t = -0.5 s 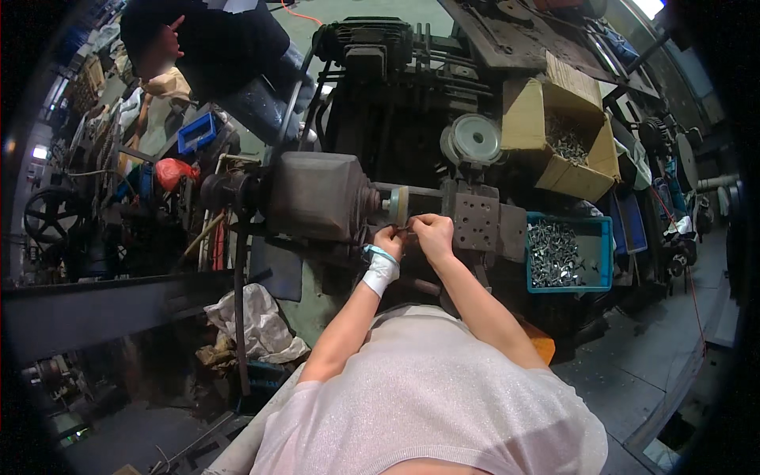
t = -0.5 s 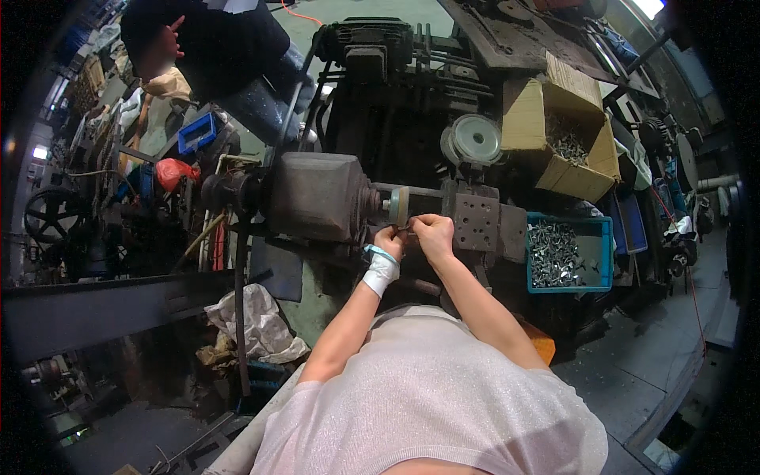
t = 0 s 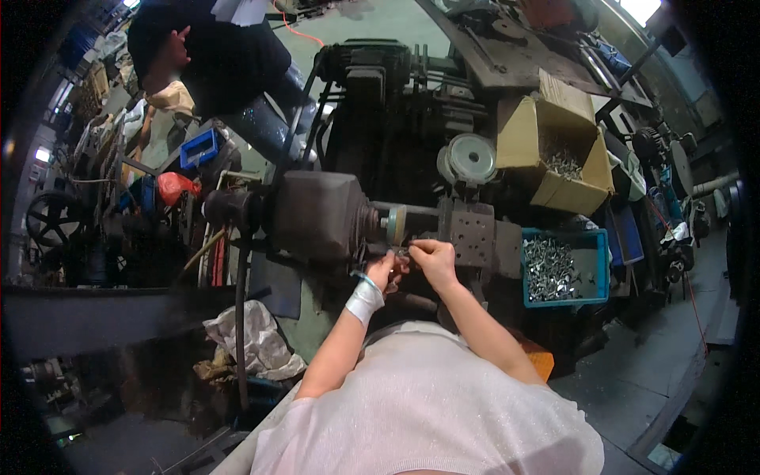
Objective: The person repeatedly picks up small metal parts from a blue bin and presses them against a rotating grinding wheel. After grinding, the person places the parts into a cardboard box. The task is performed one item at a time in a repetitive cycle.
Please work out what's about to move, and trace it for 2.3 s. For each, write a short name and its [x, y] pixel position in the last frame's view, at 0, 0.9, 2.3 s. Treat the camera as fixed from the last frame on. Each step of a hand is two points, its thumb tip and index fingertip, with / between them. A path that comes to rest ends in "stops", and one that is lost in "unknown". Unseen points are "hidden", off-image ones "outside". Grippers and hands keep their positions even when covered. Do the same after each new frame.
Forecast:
right hand: [414, 247]/[413, 244] [410, 241]/[411, 237] [418, 278]/[416, 270]

